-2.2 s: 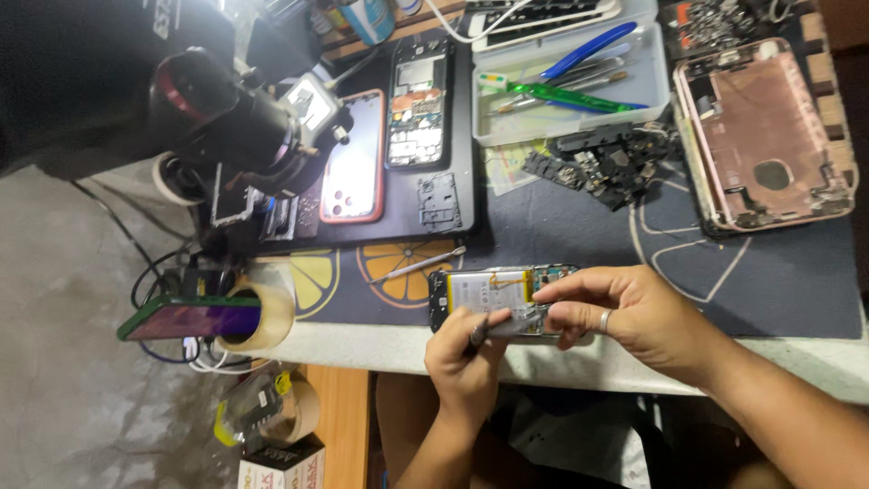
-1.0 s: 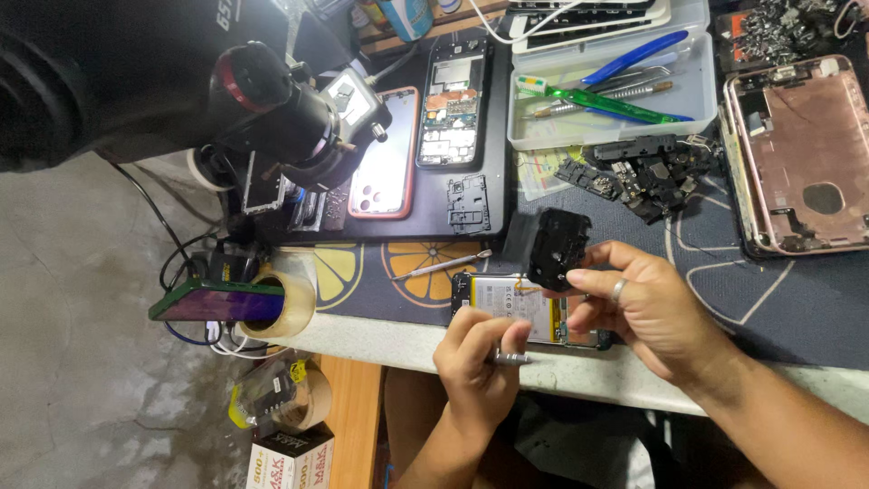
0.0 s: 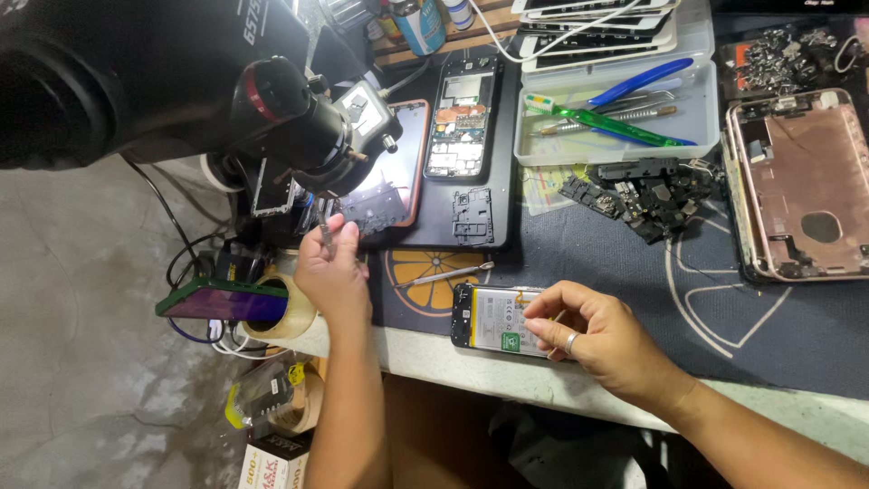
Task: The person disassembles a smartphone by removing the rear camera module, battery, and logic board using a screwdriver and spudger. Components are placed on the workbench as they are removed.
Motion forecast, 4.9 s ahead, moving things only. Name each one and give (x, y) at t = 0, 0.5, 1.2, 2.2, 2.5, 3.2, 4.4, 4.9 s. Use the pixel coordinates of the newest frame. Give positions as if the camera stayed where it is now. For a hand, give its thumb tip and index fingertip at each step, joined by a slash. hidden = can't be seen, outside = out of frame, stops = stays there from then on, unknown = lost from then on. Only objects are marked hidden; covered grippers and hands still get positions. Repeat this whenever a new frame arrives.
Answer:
black plastic board cover: (373, 209) (382, 186) (386, 191) (394, 190) (397, 188) (390, 193) stops
silver precision screwdriver: (327, 238) (361, 222) (357, 214) (368, 215) (374, 214) (403, 225) (442, 294) (447, 308)
left hand: (349, 227)/(340, 219) (357, 210)/(353, 197) (359, 213)/(357, 194) (376, 210)/(370, 190) (380, 218)/(377, 192) (394, 227)/(391, 204) (451, 300)/(443, 312) (469, 301)/(457, 313)
right hand: (533, 326)/(528, 325) (535, 326)/(531, 325) (536, 327)/(530, 326) (535, 328)/(531, 327) (535, 328)/(531, 327) (538, 325)/(534, 324) (608, 367)/(593, 296) (597, 340)/(595, 299)

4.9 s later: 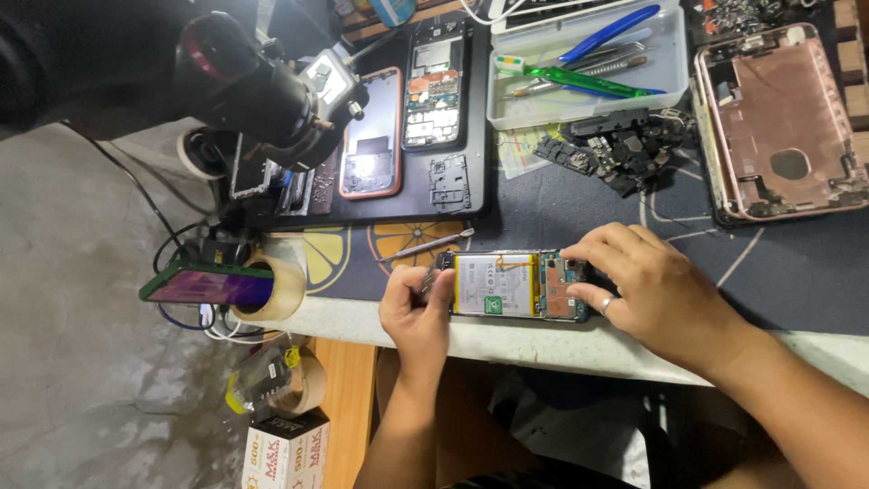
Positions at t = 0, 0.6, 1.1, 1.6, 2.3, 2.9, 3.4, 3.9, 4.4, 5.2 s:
opened black smartphone chassis: (512, 285) (516, 285) (534, 285) (533, 286) (508, 291) (497, 289) (507, 290) (512, 290) stops
silver precision screwdriver: (428, 278) (557, 303) (569, 296) (566, 296) (437, 335) (436, 334) (436, 334) (437, 331) (467, 352) (468, 336)
thin orange flex cable: (511, 264) (511, 264) (511, 264) (511, 264) (511, 264) (496, 261) (509, 255) (534, 211) (523, 255) (512, 273)
left hand: (450, 270)/(438, 283) (532, 272)/(533, 259) (535, 272)/(531, 274) (537, 273)/(531, 275) (453, 282)/(447, 271) (453, 286)/(442, 276) (453, 287)/(442, 276) (454, 286)/(443, 275) (485, 302)/(462, 282) (501, 295)/(496, 287)
right hand: (575, 298)/(571, 258) (569, 279)/(568, 257) (575, 280)/(572, 258) (576, 280)/(574, 261) (560, 277)/(560, 259) (500, 273)/(510, 266) (509, 257)/(518, 255) (538, 214)/(532, 216) (525, 241)/(519, 243) (528, 260)/(522, 262)

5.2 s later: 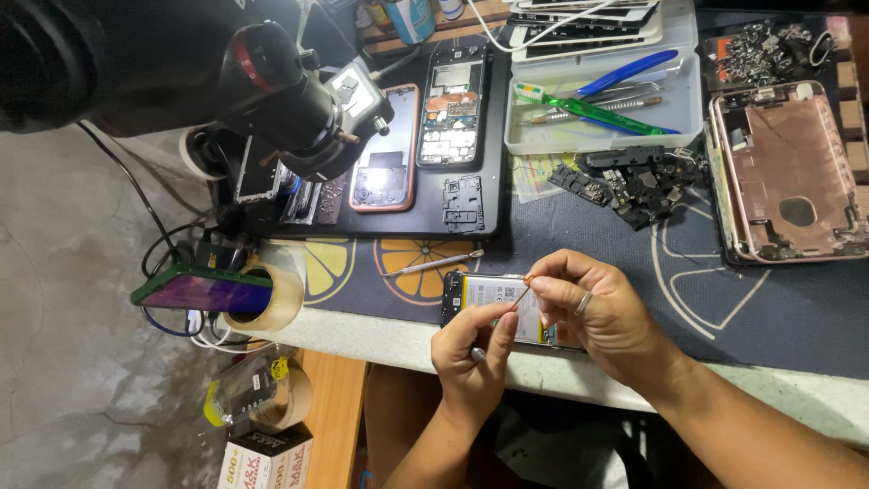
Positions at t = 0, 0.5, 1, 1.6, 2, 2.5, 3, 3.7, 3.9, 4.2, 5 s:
silver precision screwdriver: (479, 355) (477, 348) (484, 258) (515, 212) (534, 206) (449, 285) (472, 344) (478, 342) stops
thin orange flex cable: (523, 293) (512, 287) hidden hidden hidden (522, 179) stops
left hand: (514, 315)/(509, 307) (504, 306)/(500, 295) (501, 237)/(493, 227) (516, 211)/(515, 192) (519, 197)/(510, 204) (481, 265)/(464, 271) (497, 313)/(481, 319) stops
right hand: (542, 282)/(535, 283) (662, 204)/(670, 246) (678, 221)/(690, 283) (629, 237)/(628, 266) (623, 238)/(621, 246) (704, 219)/(719, 220) (620, 304)/(615, 281) (584, 362)/(586, 275) (583, 364)/(587, 277) (583, 363)/(587, 277) (549, 349)/(548, 322)

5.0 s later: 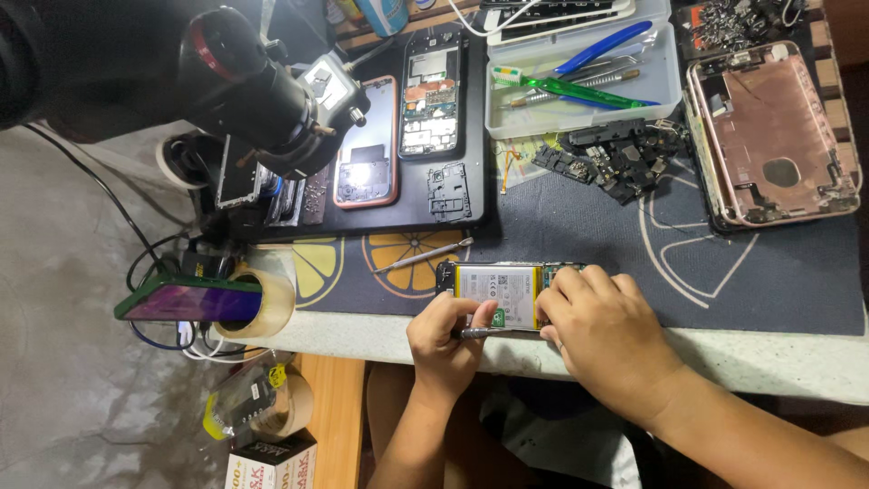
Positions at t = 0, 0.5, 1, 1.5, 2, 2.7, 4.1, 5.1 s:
silver precision screwdriver: (477, 333) (480, 335) (478, 335) (410, 329) (492, 324) (511, 355) (386, 305) (464, 305)
silver battery with yellow edges: (498, 296) (498, 296) (498, 296) (498, 296) (498, 296) (498, 299) (460, 280) (511, 287)
left hand: (494, 301)/(479, 311) (495, 303)/(479, 313) (493, 304)/(478, 313) (438, 300)/(435, 310) (490, 331)/(489, 311) (489, 334)/(497, 333) (423, 295)/(417, 299) (478, 301)/(474, 298)
right hand: (544, 337)/(542, 310) (544, 327)/(547, 309) (543, 323)/(548, 309) (537, 334)/(536, 316) (542, 337)/(547, 318) (541, 337)/(548, 318) (544, 341)/(526, 264) (533, 306)/(510, 279)

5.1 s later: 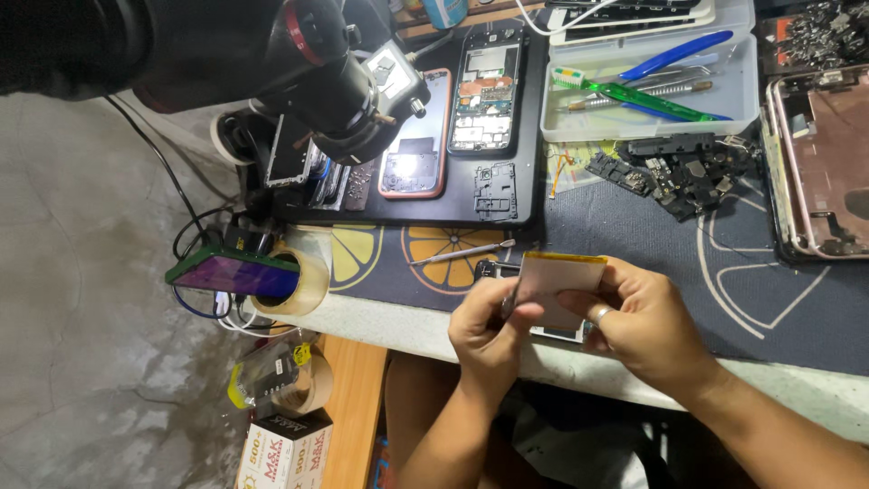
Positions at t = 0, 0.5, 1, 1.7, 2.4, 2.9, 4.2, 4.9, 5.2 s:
silver precision screwdriver: (511, 302) (489, 321) (480, 251) (437, 135) (446, 180) (565, 368) (582, 389) (582, 386) (592, 351)
silver battery with yellow edges: (558, 289) (542, 285) (474, 196) (437, 104) (429, 115) stops
left hand: (527, 299)/(522, 296) (520, 303)/(496, 280) (445, 236)/(454, 220) (414, 131)/(418, 109) (428, 191)/(440, 165) (556, 330)/(563, 315) (576, 346)/(569, 331) (572, 342)/(565, 331) (574, 323)/(571, 309)
right hand: (579, 311)/(557, 281) (581, 298)/(559, 279) (573, 287)/(589, 243) (580, 293)/(584, 275) (627, 247)/(639, 237) (611, 365)/(610, 268) (629, 345)/(610, 269) (609, 313)/(603, 275) (601, 306)/(591, 275)

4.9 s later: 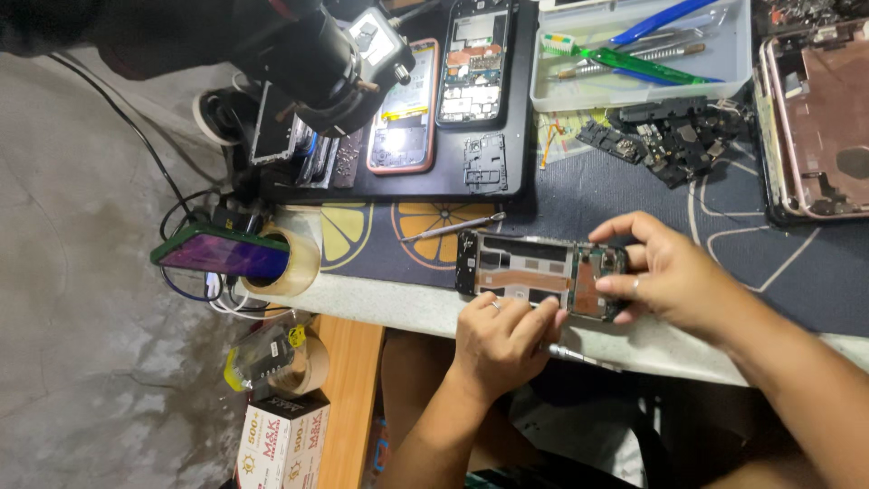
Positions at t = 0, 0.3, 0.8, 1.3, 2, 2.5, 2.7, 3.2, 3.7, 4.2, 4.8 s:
silver precision screwdriver: (570, 355) (579, 319) (591, 308) (594, 298) (604, 295) (602, 288) (602, 288) (597, 279) stops
left hand: (560, 312)/(552, 301) (562, 292)/(558, 278) (570, 296)/(565, 293) (572, 294)/(563, 294) (578, 294)/(565, 300) (583, 296)/(565, 297) (584, 297)/(566, 299) (578, 296)/(566, 290) (586, 295)/(562, 294) (587, 292)/(562, 292) (581, 289)/(562, 293)
right hand: (597, 283)/(591, 245) (589, 276)/(578, 246) (591, 281)/(578, 252) (590, 282)/(575, 253) (587, 276)/(575, 251) (593, 279)/(575, 250) (591, 276)/(575, 250) (596, 277)/(577, 248) stops

